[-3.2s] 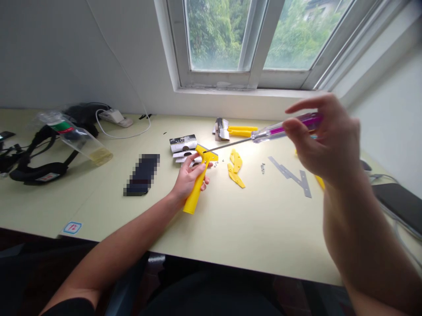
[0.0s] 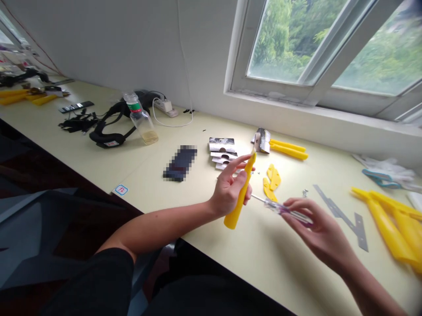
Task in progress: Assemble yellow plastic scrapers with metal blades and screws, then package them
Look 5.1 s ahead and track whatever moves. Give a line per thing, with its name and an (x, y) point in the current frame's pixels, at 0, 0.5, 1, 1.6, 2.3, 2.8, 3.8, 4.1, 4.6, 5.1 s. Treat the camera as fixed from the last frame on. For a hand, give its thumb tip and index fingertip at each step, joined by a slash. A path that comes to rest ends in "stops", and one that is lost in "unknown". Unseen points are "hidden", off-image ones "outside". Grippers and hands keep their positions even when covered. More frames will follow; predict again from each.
screwdriver with clear and purple handle: (272, 205) (255, 213) stops
assembled yellow scraper: (241, 189) (227, 171) (223, 166) (212, 163) (226, 159) (229, 161) (241, 165) (247, 167) (288, 187) (317, 194)
black and white cardboard sleeve: (222, 143) (222, 143) (232, 142) (237, 191) (245, 177) (246, 175) (249, 183) (253, 186) (287, 169) (306, 157)
left hand: (248, 172)/(251, 158) (230, 156)/(230, 145) (223, 152)/(221, 142) (212, 141)/(208, 144) (232, 148)/(223, 146) (232, 149)/(221, 151) (246, 158)/(234, 151) (248, 162)/(241, 157) (250, 170)/(253, 164) (299, 162)/(293, 147)
right hand: (285, 217)/(288, 211) (244, 160)/(242, 153) (229, 147)/(229, 136) (253, 206)/(245, 174) (253, 194)/(247, 177) (258, 186)/(251, 173) (264, 182)/(260, 180) (264, 193)/(259, 175) (299, 168)/(304, 143) (330, 155)/(346, 135)

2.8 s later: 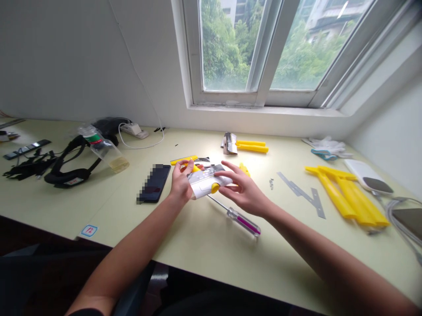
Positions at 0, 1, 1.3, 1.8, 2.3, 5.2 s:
assembled yellow scraper: (196, 170) (203, 173) (208, 173) (246, 182) (267, 182) (248, 143)
black and white cardboard sleeve: (208, 181) (214, 187) (218, 189) (245, 166) (260, 153) (231, 144)
left hand: (195, 159)/(188, 162) (204, 165)/(195, 161) (207, 168)/(201, 165) (205, 177)/(207, 171) (246, 159)/(241, 147) unknown
right hand: (221, 188)/(214, 177) (224, 183)/(225, 181) (224, 193)/(222, 177) (245, 165)/(252, 141) (264, 149)/(273, 130) (389, 159)/(379, 152)

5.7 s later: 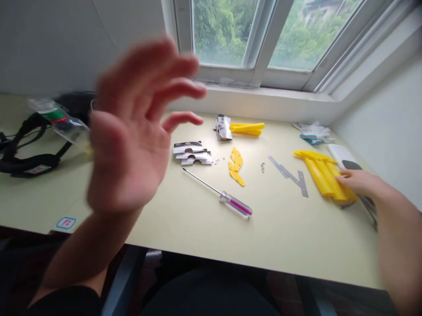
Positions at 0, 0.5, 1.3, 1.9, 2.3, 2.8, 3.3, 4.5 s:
yellow plastic scraper body: (339, 176) (289, 148) (208, 174) (209, 174) (209, 175) (221, 184) (221, 189) (211, 203)
flat metal scraper blade: (291, 176) (291, 176) (291, 176) (290, 176) (287, 174) (254, 157) (241, 160) (228, 173)
right hand: (334, 176)/(338, 177) (289, 162)/(286, 157) (265, 156)/(266, 158) (285, 173)/(282, 166) (278, 172)/(286, 170) (245, 153)/(239, 151) (234, 155)/(240, 159) (227, 170)/(228, 173)

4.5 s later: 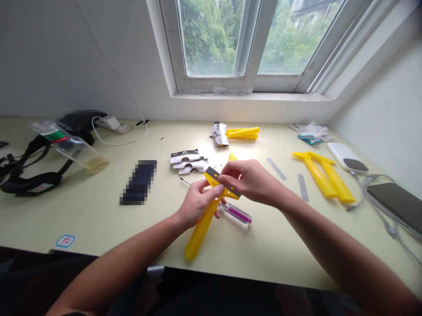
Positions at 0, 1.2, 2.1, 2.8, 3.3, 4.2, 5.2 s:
flat metal scraper blade: (223, 181) (224, 183) (225, 184) (225, 185) (220, 181) (212, 174) (218, 174)
yellow plastic clamp plate: (235, 169) (235, 169) (236, 170) (258, 166) (219, 176) (209, 180) (217, 179)
left hand: (225, 186)/(227, 186) (223, 182)/(220, 188) (224, 183)/(222, 190) (225, 184)/(224, 190) (204, 170)/(215, 177) (215, 177)/(212, 181) (219, 180)/(218, 181)
right hand: (222, 178)/(224, 181) (267, 167)/(265, 167) (232, 169)/(240, 167) (258, 163)/(253, 159) (224, 174)/(224, 175) (216, 177)/(217, 175) (266, 163)/(260, 162)

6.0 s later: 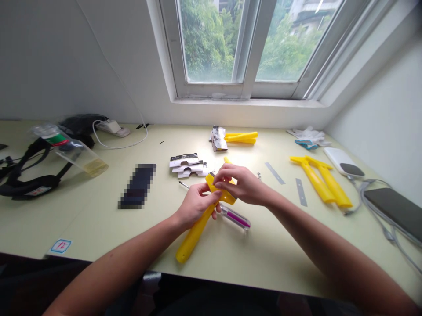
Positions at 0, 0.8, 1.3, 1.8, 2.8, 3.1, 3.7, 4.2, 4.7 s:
yellow plastic scraper body: (204, 216) (203, 215) (204, 217) (202, 217) (201, 204) (206, 196) (202, 190) (192, 205) (195, 208)
flat metal scraper blade: (223, 183) (223, 184) (225, 186) (220, 182) (224, 177) (225, 178) (213, 171) (205, 163) (204, 166)
yellow plastic clamp plate: (220, 190) (220, 189) (222, 191) (218, 188) (221, 182) (222, 181) (210, 175) (204, 170) (204, 174)
small metal screw: (214, 183) hidden hidden hidden hidden hidden hidden (199, 170) (199, 174)
small metal nut: hidden hidden (219, 166) (209, 180) hidden hidden hidden hidden hidden
small metal screw: hidden hidden hidden hidden hidden hidden hidden (256, 167) (217, 173)
left hand: (224, 191)/(224, 191) (222, 190)/(224, 191) (224, 191)/(224, 195) (221, 187)/(220, 189) (217, 185)/(208, 167) (213, 190)/(221, 179) (203, 185)/(212, 171) (211, 177)/(208, 175) (212, 179)/(213, 179)
right hand: (217, 184)/(215, 187) (249, 163)/(246, 166) (220, 165)/(220, 168) (213, 178)/(214, 183) (214, 176)/(215, 176) (215, 175)/(216, 174) (263, 164)/(259, 163) (257, 166)/(257, 168) (220, 174)/(220, 177)

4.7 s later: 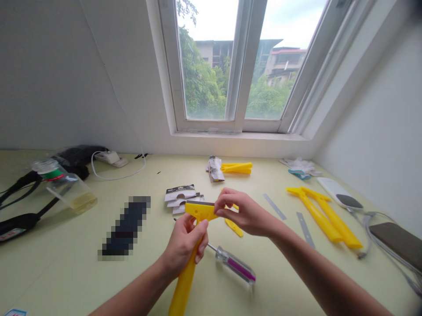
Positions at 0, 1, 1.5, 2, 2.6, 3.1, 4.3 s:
right hand: (217, 212)/(218, 216) (212, 212)/(215, 206) (212, 212)/(213, 206) (211, 209)/(211, 205) (210, 210)/(210, 206) (212, 209)/(210, 209) (211, 212)/(213, 212)

